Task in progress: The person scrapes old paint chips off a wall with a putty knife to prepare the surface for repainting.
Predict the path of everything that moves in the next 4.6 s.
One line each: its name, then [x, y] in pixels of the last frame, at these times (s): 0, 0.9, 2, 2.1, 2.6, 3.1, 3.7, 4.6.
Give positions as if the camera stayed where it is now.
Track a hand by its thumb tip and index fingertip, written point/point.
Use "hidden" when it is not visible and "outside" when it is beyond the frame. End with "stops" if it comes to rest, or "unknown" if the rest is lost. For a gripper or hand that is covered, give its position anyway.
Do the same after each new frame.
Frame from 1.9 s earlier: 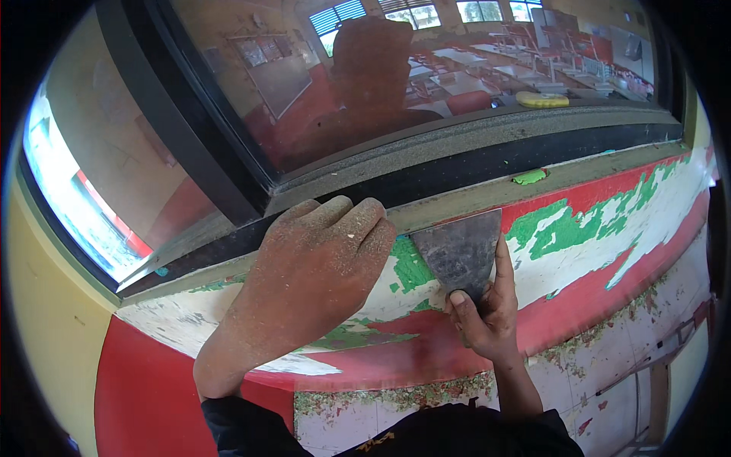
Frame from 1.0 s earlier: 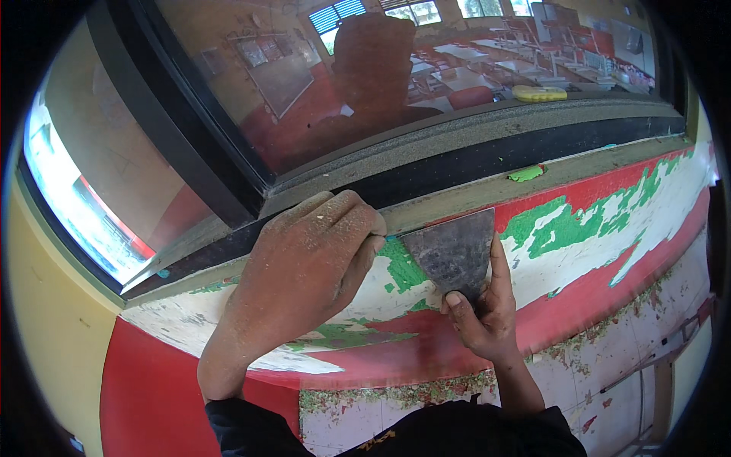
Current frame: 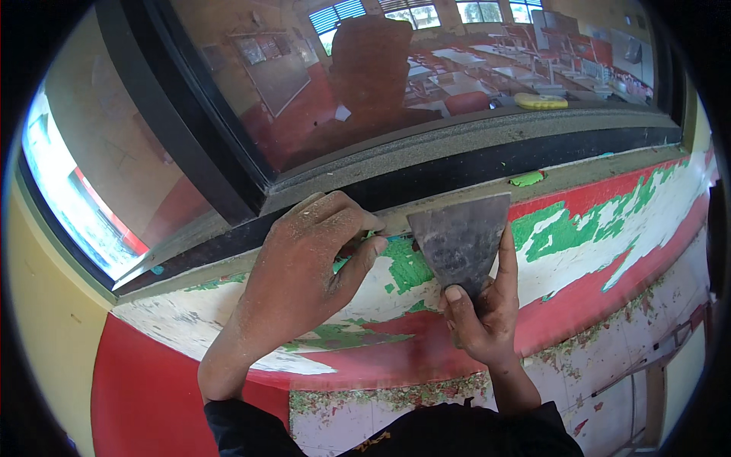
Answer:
metal putty knife: [461, 255] [474, 250] [499, 259] [505, 262] [519, 277] [490, 291] [505, 297] [445, 303]
left hand: [377, 237]/[373, 228] [372, 223]/[371, 220] [407, 254]/[404, 229] [413, 264]/[411, 239] [418, 289]/[415, 287] [415, 242]/[427, 224] [421, 246]/[431, 230] [417, 257]/[461, 238]
right hand: [454, 292]/[495, 224] [463, 279]/[518, 216] [487, 286]/[529, 216] [493, 288]/[534, 219] [508, 303]/[546, 243] [480, 318]/[521, 261] [497, 322]/[541, 270] [431, 330]/[481, 290]

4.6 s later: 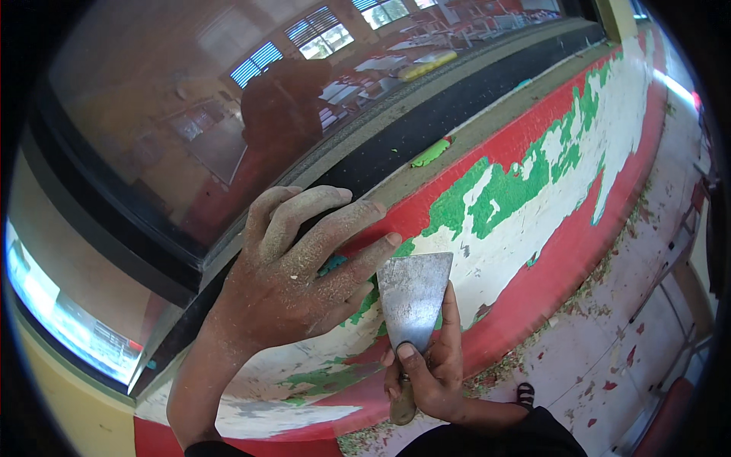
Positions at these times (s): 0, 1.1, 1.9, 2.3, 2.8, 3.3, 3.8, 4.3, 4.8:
metal putty knife: [411, 313] [388, 311] [396, 307] [413, 303] [411, 307] [404, 299] stops
left hand: [352, 281]/[381, 246] [324, 267]/[369, 249] [324, 269]/[370, 255] [333, 270]/[381, 242] [337, 263]/[366, 247] [358, 264]/[379, 250] [359, 259]/[370, 247] [360, 244]/[377, 229] [354, 252]/[378, 239]
right hand: [405, 345]/[447, 284] [374, 350]/[420, 299] [378, 341]/[438, 297] [388, 333]/[451, 293] [390, 333]/[447, 292] [388, 332]/[441, 285] [387, 330]/[444, 287] [385, 330]/[438, 284] [390, 331]/[441, 279]

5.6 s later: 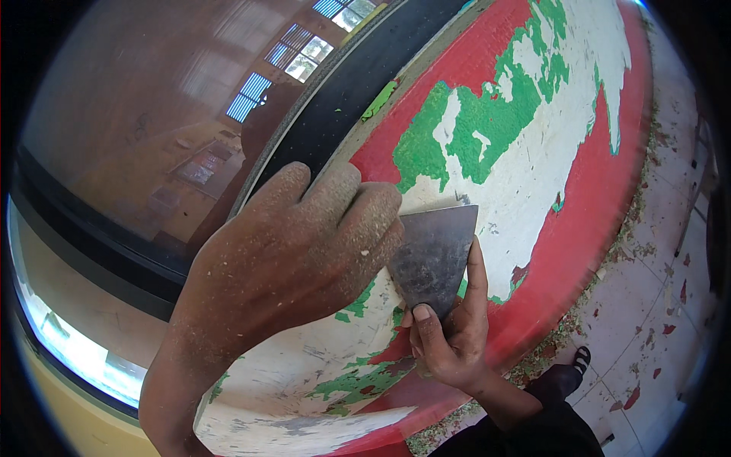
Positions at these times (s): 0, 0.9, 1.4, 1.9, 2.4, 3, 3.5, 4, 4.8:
metal putty knife: [432, 270] [421, 276] [420, 273] [426, 270] [457, 263] [435, 258] [449, 264] [465, 258] [447, 259]
left hand: [340, 241]/[360, 219] [336, 237]/[372, 203] [324, 255]/[366, 226] [322, 252]/[365, 229] [328, 235]/[350, 198] [342, 248]/[352, 223] [347, 261]/[364, 227] [352, 260]/[353, 223] [356, 237]/[349, 229]
right hand: [423, 307]/[474, 240] [422, 318]/[463, 241] [418, 316]/[460, 237] [422, 315]/[466, 233] [451, 310]/[492, 229] [437, 307]/[468, 221] [444, 307]/[483, 221] [460, 302]/[499, 214] [451, 305]/[489, 209]

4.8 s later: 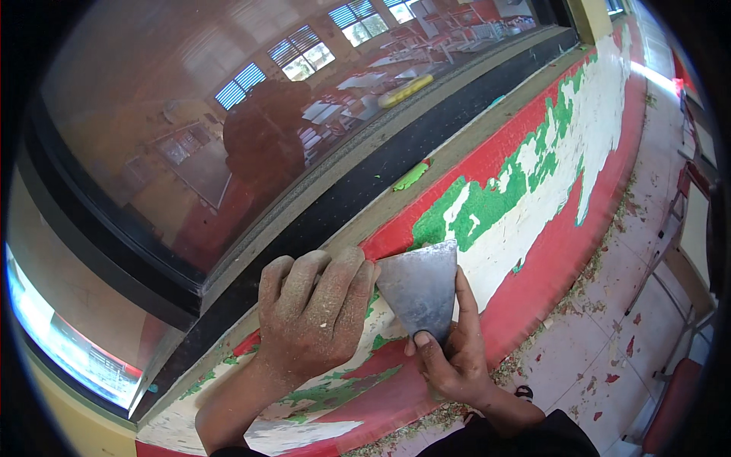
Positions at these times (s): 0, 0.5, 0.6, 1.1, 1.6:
metal putty knife: [424, 300] [425, 310] [430, 308] [426, 301] [406, 314]
left hand: [361, 275]/[360, 269] [360, 293]/[358, 284] [363, 292]/[359, 287] [355, 284]/[354, 271] [358, 284]/[358, 263]
right hand: [422, 337]/[463, 267] [418, 347]/[452, 275] [420, 343]/[460, 275] [426, 338]/[463, 270] [401, 349]/[438, 282]

